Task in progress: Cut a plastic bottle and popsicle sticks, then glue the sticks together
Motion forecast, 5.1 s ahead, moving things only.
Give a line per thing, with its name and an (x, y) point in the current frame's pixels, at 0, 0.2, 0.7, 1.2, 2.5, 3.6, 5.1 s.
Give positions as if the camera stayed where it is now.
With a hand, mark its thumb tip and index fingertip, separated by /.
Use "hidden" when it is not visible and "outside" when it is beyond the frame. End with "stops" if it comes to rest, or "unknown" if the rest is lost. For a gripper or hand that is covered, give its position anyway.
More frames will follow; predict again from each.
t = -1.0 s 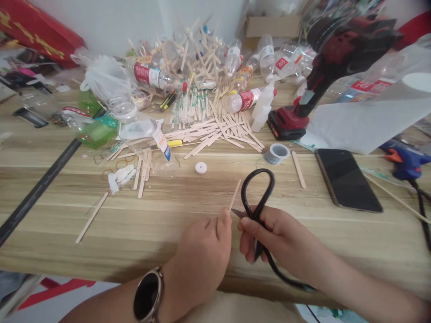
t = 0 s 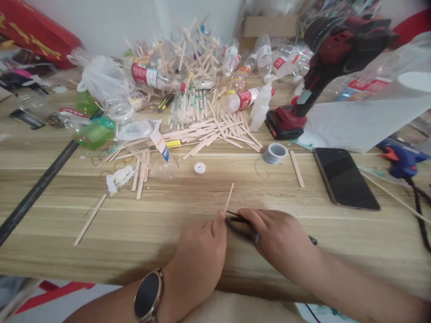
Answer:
black-handled scissors: (255, 230) (255, 226) (261, 238) (261, 229) (276, 229) (265, 223) (264, 223)
wooden popsicle stick: (226, 209) (228, 211) (230, 211) (231, 210) (242, 225) (230, 207) (231, 209)
left hand: (215, 228)/(225, 221) (216, 231)/(227, 219) (217, 234)/(229, 222) (214, 233)/(231, 215) (235, 216)/(232, 241) (227, 215)/(230, 233) (227, 218)/(231, 230)
right hand: (250, 219)/(241, 226) (239, 221)/(246, 251) (251, 217)/(242, 223) (241, 221)/(248, 254) (254, 230)/(255, 262) (250, 218)/(247, 237) (253, 222)/(243, 229)

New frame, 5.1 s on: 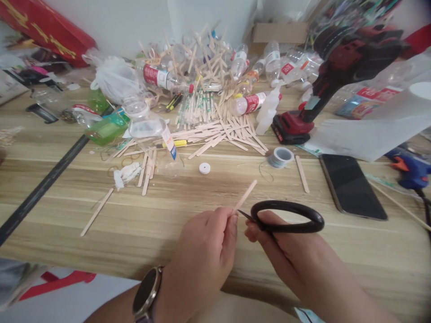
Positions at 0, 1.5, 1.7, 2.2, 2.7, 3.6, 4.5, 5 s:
black-handled scissors: (268, 224) (265, 232) (261, 220) (263, 235) (263, 217) (278, 230) (263, 236) (266, 242)
wooden popsicle stick: (236, 209) (235, 209) (234, 210) (235, 207) (234, 206) (206, 189) (234, 208) (234, 214)
left hand: (231, 217)/(235, 230) (223, 228)/(233, 212) (224, 225)/(233, 215) (221, 223)/(231, 210) (223, 222)/(231, 211) (207, 194)/(210, 187) (229, 217)/(230, 239) (228, 218)/(224, 246)
right hand: (258, 223)/(246, 230) (242, 218)/(248, 253) (249, 218)/(246, 238) (256, 216)/(242, 216) (250, 217)/(243, 231) (253, 224)/(244, 235) (275, 227)/(246, 216) (288, 234)/(255, 219)

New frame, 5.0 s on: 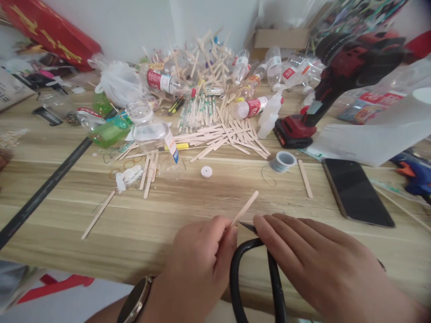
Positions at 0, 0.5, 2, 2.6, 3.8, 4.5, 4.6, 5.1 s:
black-handled scissors: (269, 249) (272, 248) (270, 226) (287, 233) (264, 228) (260, 219) (261, 229) (270, 236)
wooden popsicle stick: (236, 220) (238, 221) (237, 207) (221, 197) (233, 208) (232, 208) (232, 206) (217, 202)
left hand: (231, 223)/(227, 253) (233, 231)/(237, 247) (228, 220)/(234, 210) (216, 200)/(214, 216) (232, 217)/(237, 234) (226, 223)/(232, 217) (223, 221)/(229, 214) (216, 209)/(220, 205)
right hand: (292, 242)/(258, 226) (293, 235)/(261, 229) (244, 221)/(252, 259) (274, 226)/(254, 226) (272, 216)/(251, 207) (241, 220)/(252, 253) (233, 221)/(247, 260) (275, 220)/(254, 216)

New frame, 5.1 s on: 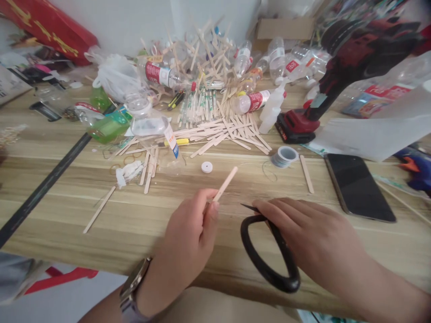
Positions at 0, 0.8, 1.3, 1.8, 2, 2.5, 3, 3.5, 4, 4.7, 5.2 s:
black-handled scissors: (271, 230) (262, 224) (257, 227) (257, 249) (265, 238) (257, 229) (258, 225) (259, 218) (259, 245) (279, 251) (254, 206)
wooden popsicle stick: (218, 196) (232, 202) (228, 203) (231, 208) (217, 202) (228, 206) (231, 207) (231, 208) (232, 208) (231, 210) (221, 202)
left hand: (216, 204)/(220, 200) (226, 218)/(236, 214) (221, 216)/(228, 212) (220, 219)/(230, 212) (221, 214)/(227, 203) (230, 220)/(244, 232) (232, 228)/(241, 237) (223, 223)/(230, 219) (222, 220)/(227, 216) (228, 215)/(229, 215) (222, 202)/(218, 227)
right hand: (276, 214)/(255, 211) (270, 209)/(251, 213) (229, 214)/(239, 247) (236, 226)/(235, 251) (237, 223)/(245, 254) (265, 213)/(248, 210) (267, 214)/(250, 210) (245, 218)/(248, 245) (236, 215)/(235, 239) (281, 235)/(256, 224) (260, 202)/(253, 196)

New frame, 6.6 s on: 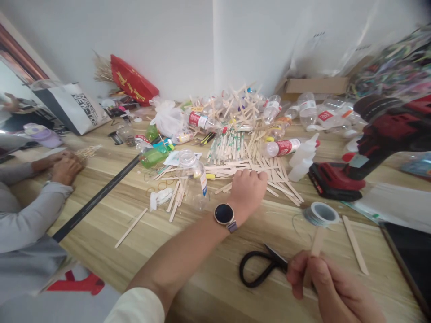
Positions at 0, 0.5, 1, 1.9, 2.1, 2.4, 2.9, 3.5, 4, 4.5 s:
wooden popsicle stick: (315, 253) (347, 251) (387, 249) (306, 250) (288, 255) (281, 248) (278, 249) (285, 257) (286, 267) (291, 266)
long thin bamboo skewer: hidden (338, 232) (325, 191) (195, 277) (209, 280) (203, 279) (207, 277) (213, 277) stops
left hand: (259, 182)/(259, 183) (333, 226)/(334, 228) unknown

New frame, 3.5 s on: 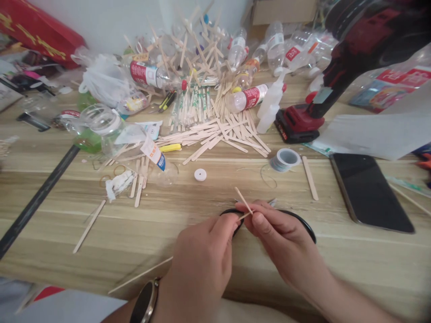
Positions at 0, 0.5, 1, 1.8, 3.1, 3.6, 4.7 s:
wooden popsicle stick: (251, 212) (251, 223) (257, 218) (249, 218) (247, 223) (234, 220) (239, 254)
long thin bamboo skewer: (182, 252) (182, 256) (182, 254) (179, 256) (177, 263) (160, 247) (141, 251)
left hand: (227, 227)/(241, 223) (236, 227)/(239, 251) (235, 228)/(244, 242) (236, 223)/(244, 241) (237, 225)/(242, 250) (218, 218)/(224, 231) (214, 250)/(222, 257)
right hand: (249, 215)/(234, 211) (250, 229)/(228, 226) (255, 222)/(236, 225) (249, 226)/(241, 212) (246, 228)/(235, 216) (244, 225)/(224, 209) (237, 245)/(233, 254)

